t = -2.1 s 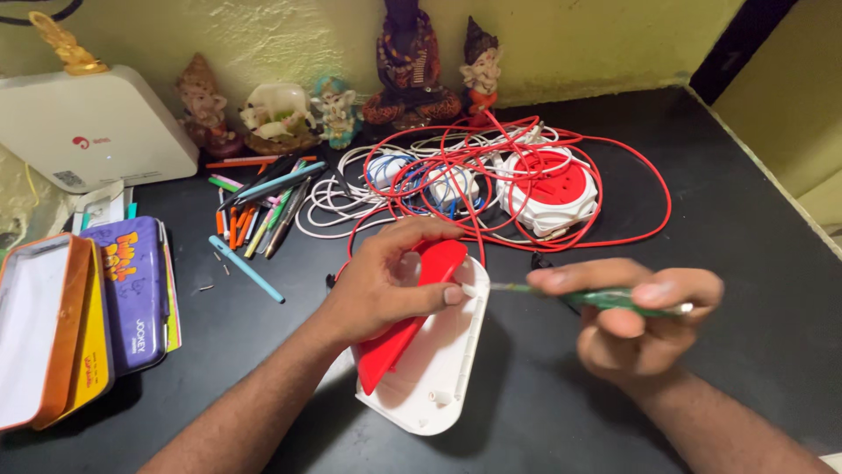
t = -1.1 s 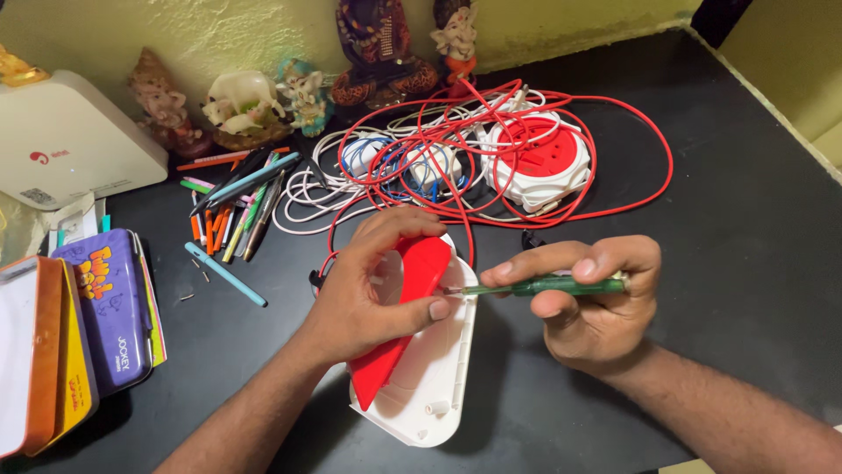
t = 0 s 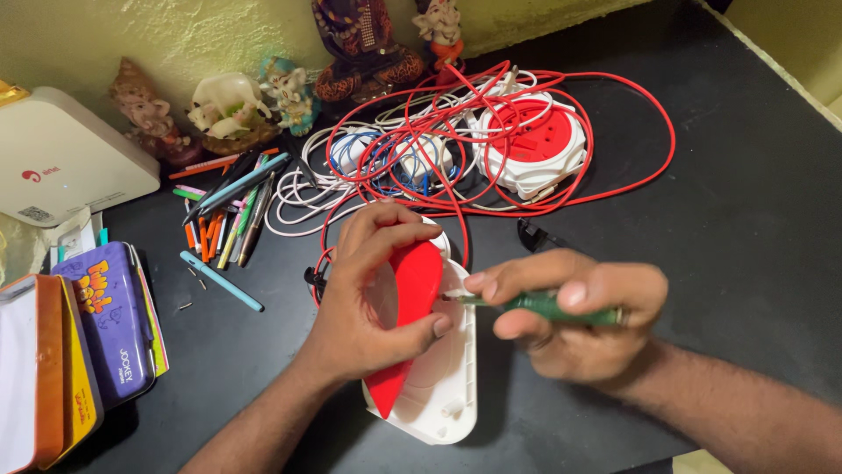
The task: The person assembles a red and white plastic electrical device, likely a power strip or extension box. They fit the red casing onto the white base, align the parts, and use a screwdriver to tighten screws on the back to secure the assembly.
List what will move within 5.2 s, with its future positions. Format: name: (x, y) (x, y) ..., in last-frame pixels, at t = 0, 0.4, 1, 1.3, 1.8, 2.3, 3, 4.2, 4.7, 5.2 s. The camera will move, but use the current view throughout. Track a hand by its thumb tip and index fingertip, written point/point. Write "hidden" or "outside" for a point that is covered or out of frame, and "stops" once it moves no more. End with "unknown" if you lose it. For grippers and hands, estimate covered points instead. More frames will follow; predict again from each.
red plastic casing: (403, 313) (393, 310) (392, 314) (391, 310) (399, 320) (361, 309) (418, 347) (354, 320) (336, 329) (343, 328)
white plastic base: (435, 362) (441, 363) (439, 372) (439, 372) (438, 382) (417, 344) (476, 391) (509, 394) (514, 410) (506, 403)
green screwdriver: (539, 305) (503, 318) (482, 322) (476, 326) (519, 307) (615, 172) hidden (594, 267) stops
left hand: (445, 325)/(433, 232) (449, 313)/(423, 249) (466, 328)/(426, 253) (472, 331)/(426, 250) (463, 336)/(436, 256) (409, 322)/(366, 230) (465, 394)/(404, 286) (470, 378)/(441, 381) (467, 393)/(431, 409) (473, 416)/(448, 411)
right hand: (516, 326)/(574, 285) (462, 317)/(516, 313) (457, 319)/(502, 334) (453, 324)/(481, 327) (477, 296)/(509, 280) (587, 137)/(600, 118) (510, 452)/(438, 269) (521, 469)/(478, 365) (509, 435)/(450, 372) (519, 446)/(440, 382)

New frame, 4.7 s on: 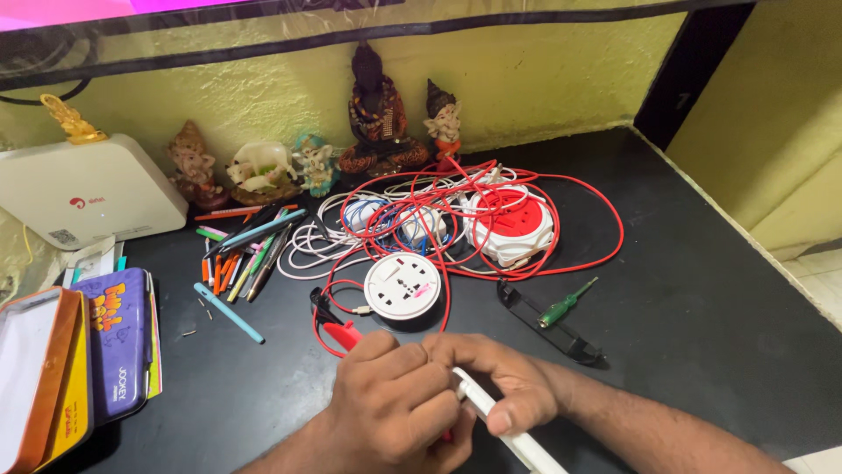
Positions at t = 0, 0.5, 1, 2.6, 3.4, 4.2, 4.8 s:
red plastic casing: (355, 342) (356, 347) (415, 371) (475, 349) (433, 420) (415, 415) (417, 396)
white plastic base: (497, 419) (490, 417) (513, 413) (519, 296) (464, 381) (451, 398) (459, 406)
left hand: (458, 406)/(430, 412) (461, 431)/(441, 422) (435, 404)/(417, 335) (422, 470)/outside outside/(405, 374) (454, 464)/(434, 447) (447, 453)/(455, 455)
right hand: (494, 433)/(443, 393) (501, 445)/(433, 404) (493, 386)/(434, 342) (517, 307)/(505, 205) (478, 453)/(443, 299) outside/(410, 317) (473, 466)/(408, 316)

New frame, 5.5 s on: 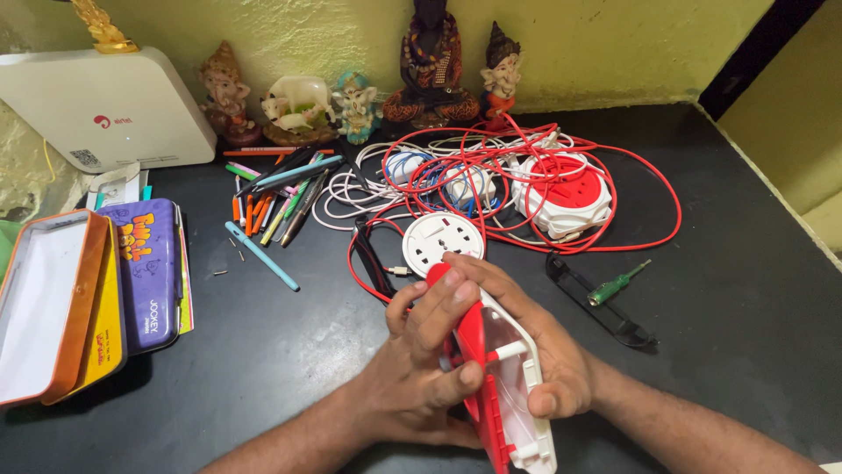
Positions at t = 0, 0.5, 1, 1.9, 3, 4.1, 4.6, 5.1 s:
red plastic casing: (479, 369) (476, 374) (472, 346) (442, 331) (469, 350) (488, 355) (480, 344) (481, 353)
white plastic base: (516, 379) (513, 371) (505, 346) (476, 335) (510, 337) (491, 318) (485, 288) (496, 314)
green screwdriver: (614, 286) (614, 286) (614, 286) (614, 286) (614, 286) (608, 288) (608, 279) (580, 274)
left hand: (500, 446)/(482, 372) (508, 452)/(481, 363) (508, 452)/(455, 289) (465, 422)/(417, 242) (472, 411)/(475, 337) (449, 331)/(428, 301) (448, 333)/(419, 301) (457, 354)/(427, 321)
right hand: (543, 409)/(457, 267) (539, 406)/(467, 266) (547, 331)/(447, 271) (504, 380)/(477, 249) (580, 432)/(517, 325) (588, 264)/(586, 248) (605, 293)/(598, 272) (599, 335)/(552, 272)

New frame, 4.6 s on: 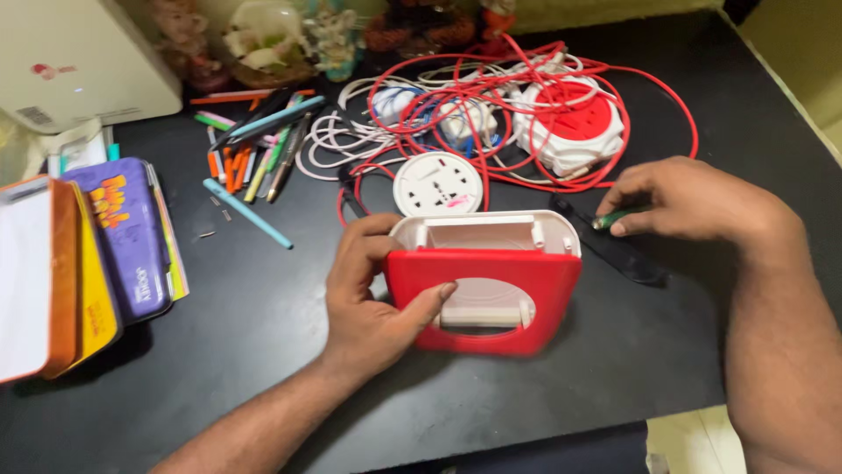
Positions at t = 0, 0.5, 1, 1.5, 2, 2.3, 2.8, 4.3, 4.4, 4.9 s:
red plastic casing: (480, 296) (482, 307) (483, 299) (479, 298) (456, 326) (451, 192) (427, 175) outside outside outside
white plastic base: (484, 237) (497, 265) (489, 260) (516, 245) (507, 258) (498, 260) (475, 243) (579, 155) (574, 151) (569, 150)
green screwdriver: (616, 217) (590, 216) (615, 273) (633, 341) (624, 284) (556, 290) (523, 361) outside outside (840, 105)
left hand: (445, 286)/(413, 254) (456, 308)/(422, 276) (456, 300)/(421, 260) (436, 289)/(432, 216) (431, 270)/(445, 226) (428, 276)/(442, 221) (416, 277)/(431, 235) (523, 34)/(576, 43) stops
right hand: (612, 233)/(604, 211) (609, 282)/(558, 214) (556, 294)/(559, 255) (548, 303)/(562, 283) (516, 341)/(504, 341) (466, 353)/(471, 349) (490, 383)/(473, 374) outside outside (782, 152)/outside

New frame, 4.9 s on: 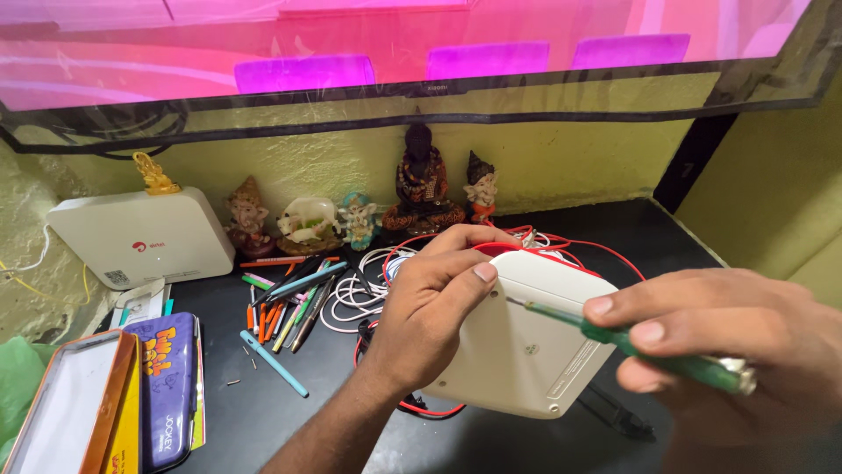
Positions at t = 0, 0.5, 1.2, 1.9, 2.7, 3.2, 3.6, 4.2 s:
red plastic casing: (497, 248) (494, 246) (487, 242) (483, 237) (478, 228) (461, 228) (476, 241) (471, 236)
white plastic base: (526, 337) (522, 337) (518, 331) (515, 325) (513, 310) (521, 297) (502, 333) (498, 320)
green screwdriver: (618, 338) (588, 343) (551, 347) (525, 331) (516, 324) (529, 307) (491, 279) (525, 298)
left hand: (488, 273)/(521, 271) (485, 270)/(518, 270) (483, 269)/(513, 265) (478, 259)/(506, 260) (476, 250)/(495, 252) (469, 250)/(490, 250) (475, 257)/(489, 264) (471, 257)/(491, 256)
right hand: (612, 356)/(647, 313) (579, 369)/(610, 326) (532, 361)/(559, 333) (538, 367)/(555, 361) (505, 383)/(528, 355) (540, 339)/(574, 322) (542, 331)/(526, 316) (527, 325)/(540, 302)

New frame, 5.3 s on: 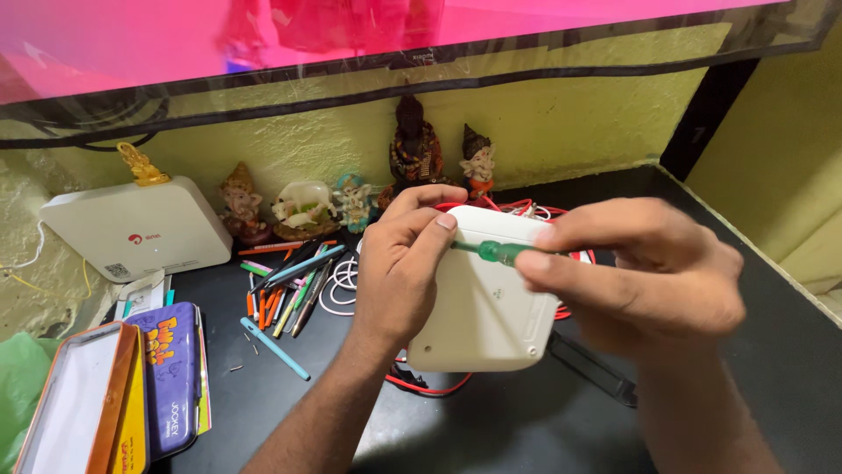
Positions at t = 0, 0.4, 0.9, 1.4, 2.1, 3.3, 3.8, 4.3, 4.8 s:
red plastic casing: (449, 207) (443, 205) (438, 199) (434, 200) (429, 192) (418, 188) (422, 193) (432, 197) (434, 202)
white plastic base: (489, 290) (484, 290) (476, 282) (475, 287) (473, 273) (490, 263) (497, 260) (504, 267) (506, 270)
green screwdriver: (503, 253) (493, 244) (485, 258) (472, 247) (494, 225) (569, 252) (572, 288) (566, 296) (532, 303)
left hand: (446, 224)/(466, 224) (445, 221)/(465, 223) (442, 215)/(458, 216) (441, 213)/(457, 218) (432, 206)/(448, 206) (415, 214)/(449, 209) (419, 221)/(453, 218) (429, 225)/(465, 218) (431, 226)/(467, 215)
right hand: (511, 254)/(515, 242) (508, 268)/(517, 248) (482, 279)/(496, 255) (502, 282)/(496, 251) (505, 270)/(523, 200) (617, 278)/(654, 247) (602, 333)/(662, 280) (579, 344)/(653, 302) (523, 348)/(594, 317)

